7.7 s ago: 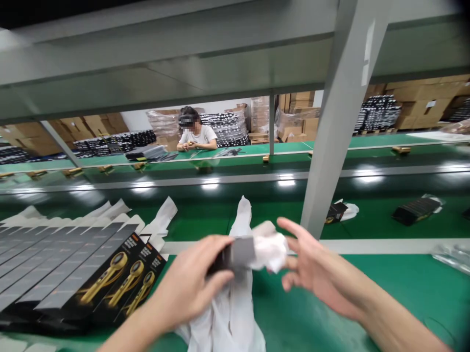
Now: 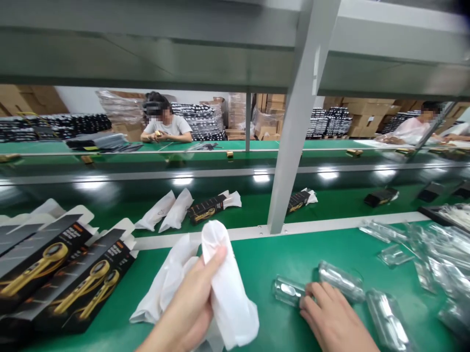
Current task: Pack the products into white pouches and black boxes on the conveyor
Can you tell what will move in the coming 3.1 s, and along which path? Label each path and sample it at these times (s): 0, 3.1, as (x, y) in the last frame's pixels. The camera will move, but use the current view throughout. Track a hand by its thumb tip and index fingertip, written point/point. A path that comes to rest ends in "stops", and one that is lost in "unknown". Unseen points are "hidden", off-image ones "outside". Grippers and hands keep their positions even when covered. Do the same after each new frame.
product in white pouch: (228, 286) (252, 296)
left hand: (227, 247)/(229, 249) (215, 341)/(222, 293)
right hand: (306, 306)/(307, 312) (241, 304)/(245, 253)

